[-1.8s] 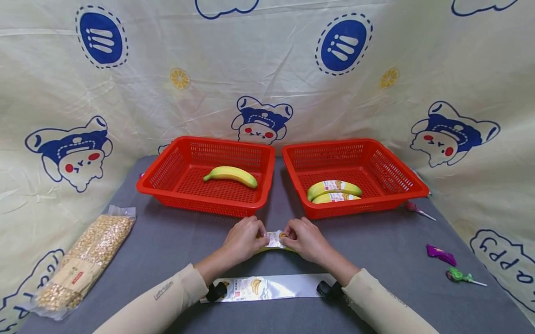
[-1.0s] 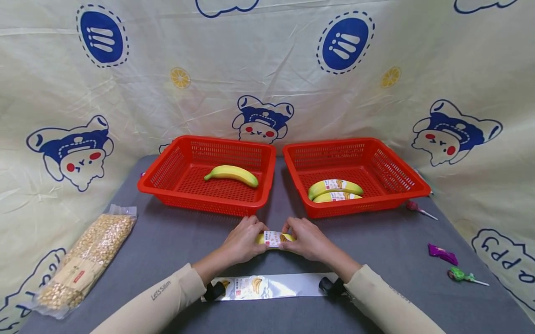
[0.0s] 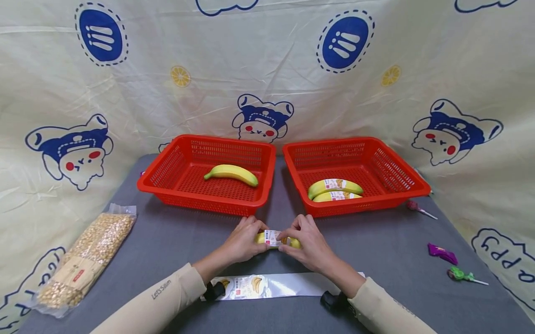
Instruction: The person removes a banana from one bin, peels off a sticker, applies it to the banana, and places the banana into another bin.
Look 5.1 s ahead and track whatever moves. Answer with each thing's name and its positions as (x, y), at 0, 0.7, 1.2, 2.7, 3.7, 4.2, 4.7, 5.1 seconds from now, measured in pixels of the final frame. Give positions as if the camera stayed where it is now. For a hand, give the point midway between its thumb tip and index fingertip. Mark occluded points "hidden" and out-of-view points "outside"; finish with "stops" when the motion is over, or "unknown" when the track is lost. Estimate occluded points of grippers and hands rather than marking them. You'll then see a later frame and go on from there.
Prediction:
right hand: (288, 243) (289, 238) (292, 234) (294, 235) (297, 238) (298, 238) (298, 236) (291, 237)

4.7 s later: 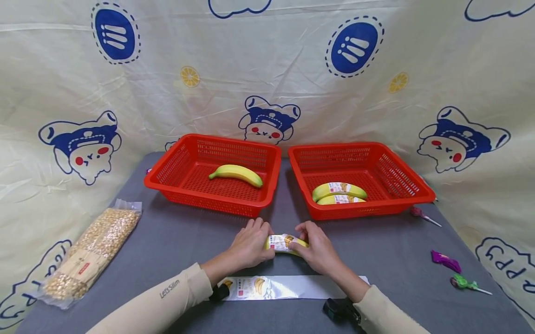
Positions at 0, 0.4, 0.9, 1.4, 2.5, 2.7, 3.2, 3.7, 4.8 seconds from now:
yellow banana: (283, 243) (283, 243) (283, 243) (283, 243) (283, 243) (283, 244) (283, 244) (283, 245) (318, 201)
white sticker with banana picture: (282, 243) (282, 242) (281, 243) (282, 242) (282, 243) (282, 243) (281, 243) (282, 243) (315, 199)
left hand: (281, 242) (281, 243) (281, 243) (287, 242) (283, 242) (280, 243) (273, 245) (273, 244) (302, 204)
right hand: (302, 238) (295, 238) (297, 241) (299, 243) (296, 243) (296, 244) (297, 245) (344, 217) (367, 205)

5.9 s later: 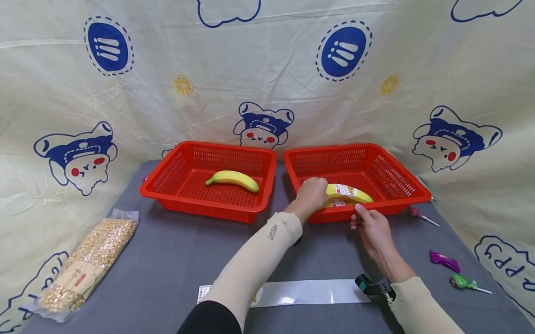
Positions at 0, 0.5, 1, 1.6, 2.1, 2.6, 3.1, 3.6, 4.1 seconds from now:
left hand: (336, 192) (335, 198) (324, 181) (254, 140) (251, 150) (260, 175) (255, 164) (245, 167) (241, 177)
right hand: (362, 206) (363, 206) (349, 215) (282, 214) (270, 199) stops

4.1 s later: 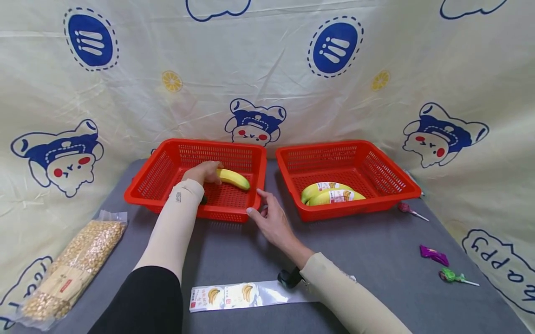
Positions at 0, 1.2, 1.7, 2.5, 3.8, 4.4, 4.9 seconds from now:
yellow banana: (226, 176) (234, 138) (232, 169) (234, 246) (265, 243) stops
left hand: (233, 175) (232, 143) (229, 177) (233, 249) (249, 249) (237, 295) (235, 295)
right hand: (263, 200) (262, 200) (263, 199) (263, 198) (271, 224) (260, 289) (258, 292)

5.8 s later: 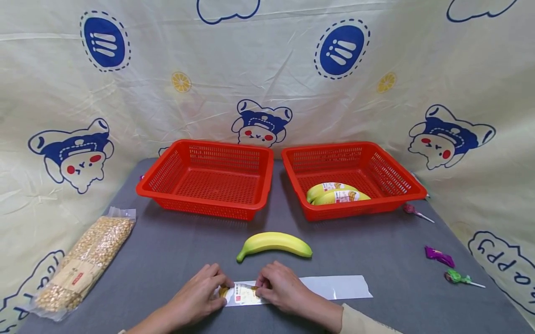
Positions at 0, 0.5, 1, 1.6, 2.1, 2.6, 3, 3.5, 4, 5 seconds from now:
white sticker with banana picture: (249, 293) (261, 288) (268, 261) (275, 244) (276, 239) stops
left hand: (240, 292) (242, 290) (275, 261) (276, 241) (278, 236) (277, 237) (278, 236) (277, 238) (277, 238) (274, 234)
right hand: (267, 289) (273, 281) (285, 257) (292, 242) (292, 238) (292, 238) (292, 237) (293, 237) (291, 235) (287, 242)

